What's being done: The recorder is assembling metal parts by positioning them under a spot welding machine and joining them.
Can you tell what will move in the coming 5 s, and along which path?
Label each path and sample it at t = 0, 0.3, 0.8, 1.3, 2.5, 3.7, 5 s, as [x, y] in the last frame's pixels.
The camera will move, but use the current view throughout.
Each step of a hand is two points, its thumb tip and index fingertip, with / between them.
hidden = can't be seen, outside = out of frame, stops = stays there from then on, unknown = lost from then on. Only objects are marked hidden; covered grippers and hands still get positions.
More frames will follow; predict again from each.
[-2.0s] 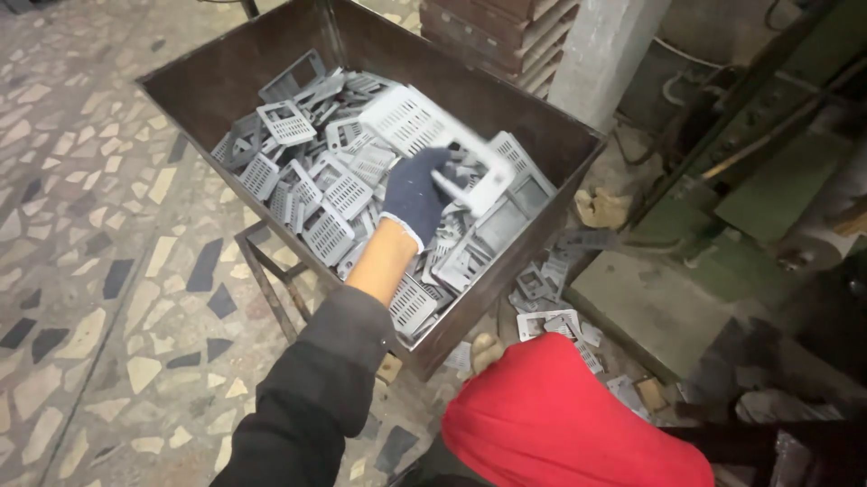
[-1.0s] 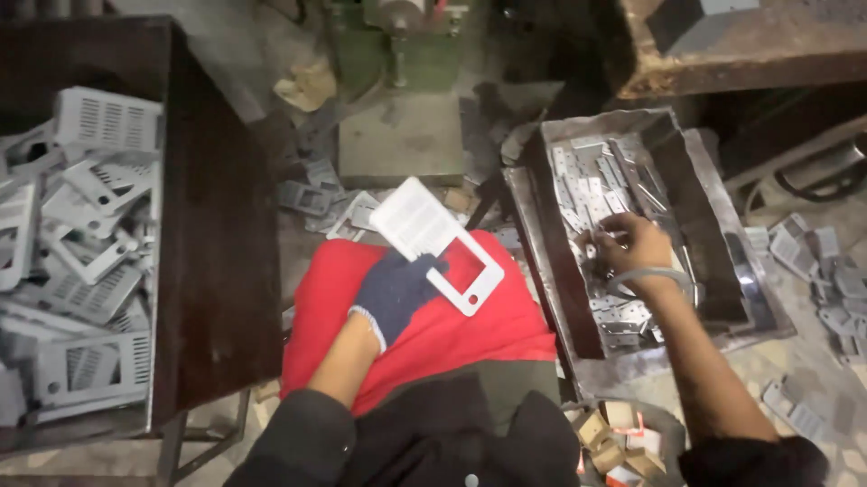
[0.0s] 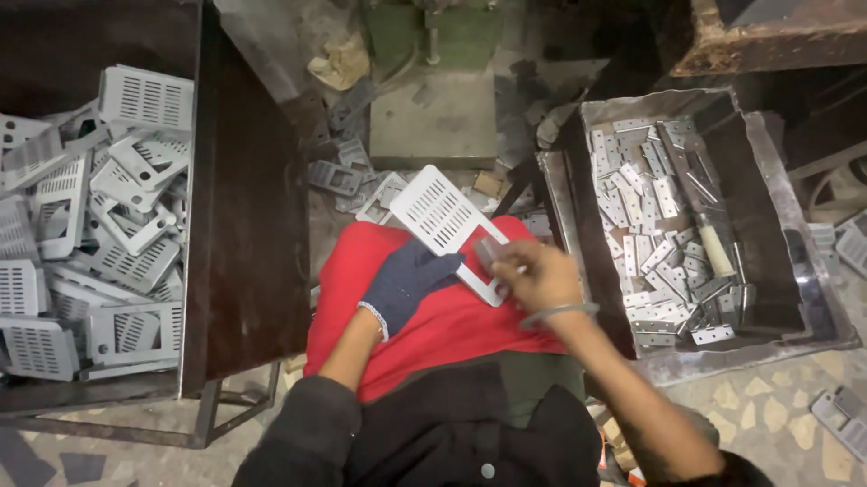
slotted grey metal panel: [458, 234] [456, 237] [458, 234] [424, 183] outside outside outside
small metal hinge: [490, 253] [476, 268] [474, 265] [456, 209] outside outside outside
left hand: [452, 259]/[455, 242] [452, 265]/[454, 249] [451, 263]/[454, 251] [414, 217]/[416, 201] outside outside outside
right hand: [499, 261]/[501, 253] [482, 283]/[482, 287] [482, 280]/[479, 279] [503, 236]/[493, 227] outside outside outside

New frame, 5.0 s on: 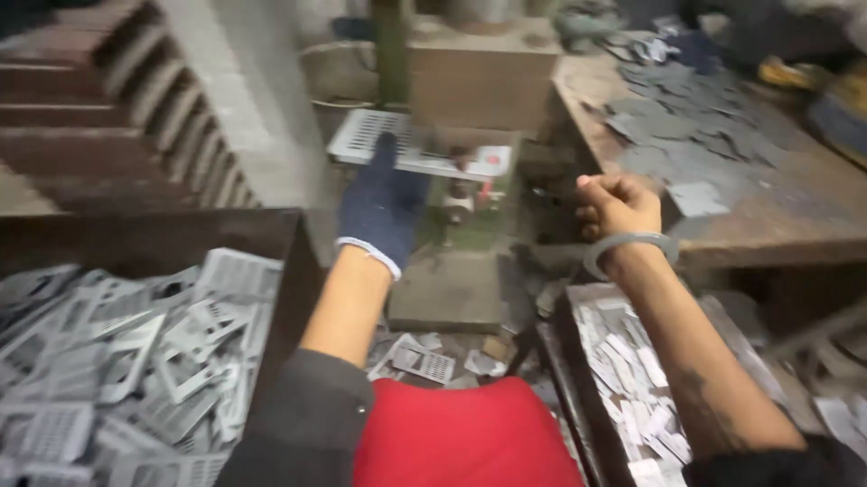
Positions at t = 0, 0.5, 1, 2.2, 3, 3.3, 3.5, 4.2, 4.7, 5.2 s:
slotted grey metal panel: [419, 146] [423, 332] hidden [492, 318] [492, 317] [494, 314] [500, 302] [493, 172] [488, 180] [488, 164]
small metal hinge: [440, 157] [400, 359] hidden [464, 333] [462, 334] [464, 329] [469, 316] [465, 178] [462, 185] [463, 172]
square grey cover plate: [698, 199] [698, 199] [681, 201] [488, 344] [486, 345] [488, 342] [495, 329] [496, 185] [494, 188] [496, 172]
left hand: [379, 143]/[387, 145] [333, 285]/[345, 264] unknown
right hand: [584, 184]/[590, 189] [684, 214]/[750, 197] [662, 220]/[716, 207] [516, 329]/[514, 315] [517, 332]/[515, 320] [520, 330]/[517, 315] [527, 315]/[528, 303] [528, 165]/[528, 160] [521, 165]/[529, 160] [522, 149]/[531, 147]

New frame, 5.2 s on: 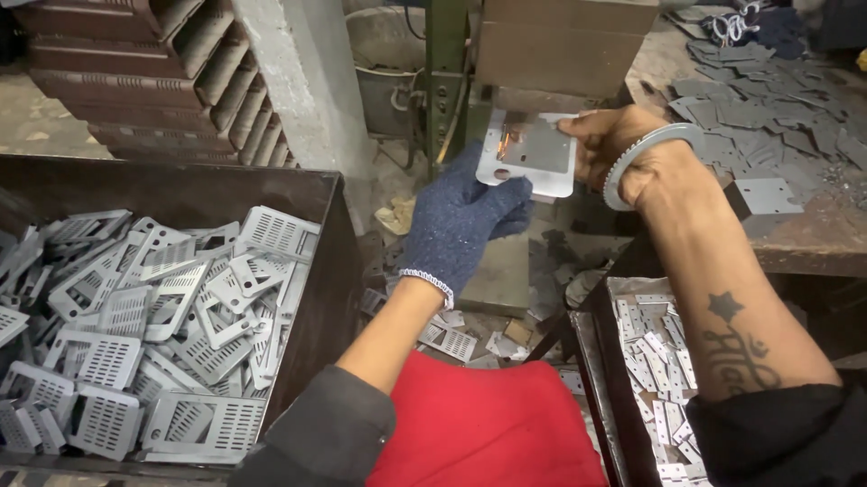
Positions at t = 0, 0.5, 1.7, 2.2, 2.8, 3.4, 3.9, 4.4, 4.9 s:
slotted grey metal panel: hidden hidden hidden hidden [231, 186] [475, 296] [525, 304] [464, 362] [481, 371]
left hand: [521, 184]/[515, 158] [528, 179]/[521, 152] [269, 299]/[257, 290] [284, 344]/[271, 339] [207, 257]/[205, 229] [487, 382]/[475, 326] [443, 308]/[452, 285] [455, 371]/[450, 347] [468, 377]/[473, 356]

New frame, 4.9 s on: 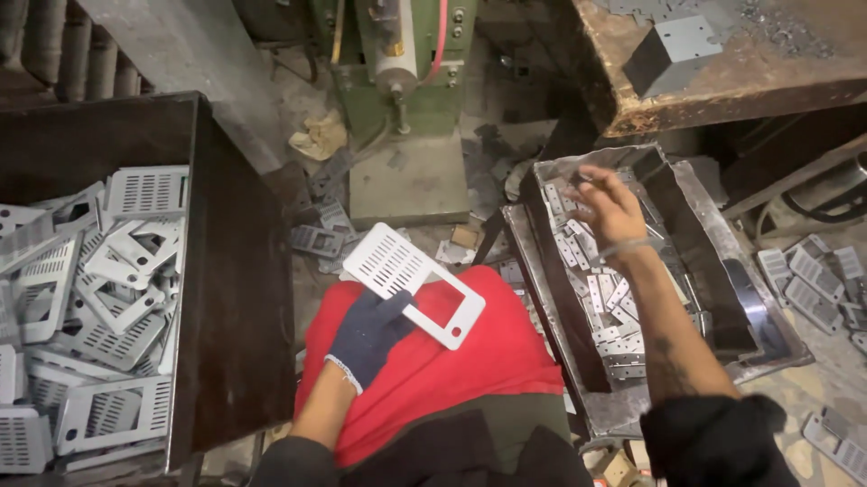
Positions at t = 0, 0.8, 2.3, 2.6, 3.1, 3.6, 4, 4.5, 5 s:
slotted grey metal panel: [413, 285] [423, 287] [420, 287] [423, 285] [422, 285] [382, 231] [370, 217] [344, 139] outside
small metal hinge: [577, 183] [466, 306] [443, 312] [438, 313] [437, 312] [412, 250] [407, 234] [400, 171] outside
left hand: [400, 294]/[404, 272] [413, 301]/[415, 282] [413, 311]/[421, 293] [415, 312]/[422, 294] [413, 310]/[421, 294] [370, 261]/[370, 240] [369, 258]/[365, 235] [352, 186]/[350, 173] outside
right hand: [577, 192]/[585, 170] [470, 289]/[443, 285] [455, 315]/[450, 281] [446, 326]/[444, 291] [447, 325]/[444, 289] [456, 272]/[448, 267] [461, 253]/[451, 243] [472, 173]/[453, 172] outside

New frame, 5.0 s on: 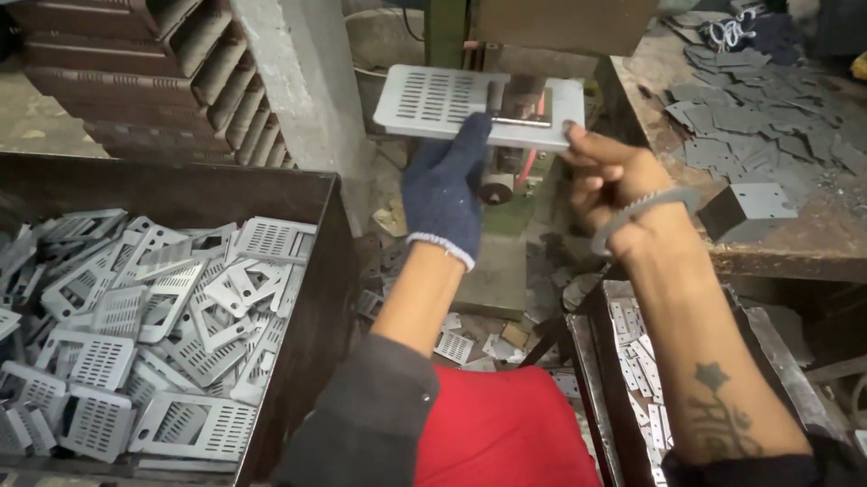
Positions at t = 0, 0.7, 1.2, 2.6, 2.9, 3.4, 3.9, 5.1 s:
slotted grey metal panel: [480, 108] [488, 121] [501, 123] [450, 117] [438, 119] [447, 241] [457, 361] [510, 276]
small metal hinge: [522, 122] [527, 133] [536, 133] [479, 128] [466, 129] [448, 252] [430, 376] [485, 287]
square grey cover plate: [764, 202] [764, 202] [764, 202] [764, 202] [764, 202] [764, 202] [778, 204] [510, 300]
left hand: [476, 125]/[472, 113] [485, 134]/[477, 123] [450, 131]/[452, 133] [421, 123]/[428, 121] [404, 134]/[408, 131] unknown
right hand: [580, 131]/[575, 138] [581, 138]/[582, 147] [590, 141]/[595, 152] [605, 169]/[607, 174] [701, 190]/[720, 193] [739, 220]/[807, 214] [741, 200]/[819, 188] [527, 338]/[558, 269]

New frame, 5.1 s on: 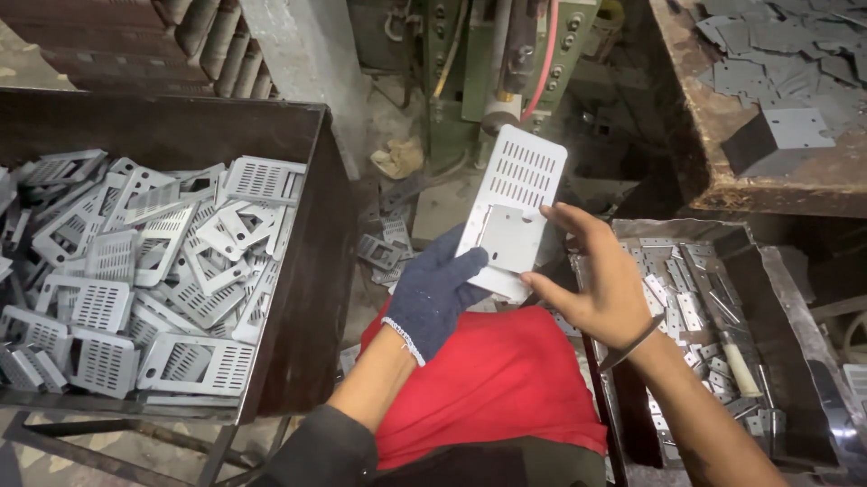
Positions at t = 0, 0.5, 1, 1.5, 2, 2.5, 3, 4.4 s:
slotted grey metal panel: [511, 214] [516, 219] [516, 218] [517, 218] [518, 215] [522, 213] [522, 214] [543, 41]
square grey cover plate: [511, 239] [508, 243] [508, 243] [508, 241] [509, 240] [511, 237] [513, 239] [549, 70]
left hand: [478, 254]/[485, 225] [477, 256]/[486, 233] [476, 253]/[483, 236] [474, 250]/[481, 236] [474, 249]/[481, 235] [475, 246]/[481, 232] [477, 245]/[482, 227] [517, 74]/[517, 63]
right hand: [527, 280]/[564, 205] [548, 235]/[544, 223] [552, 235]/[548, 226] [551, 236]/[548, 225] [552, 236]/[551, 224] [555, 233]/[553, 222] [557, 233]/[555, 222] [590, 47]/[584, 44]

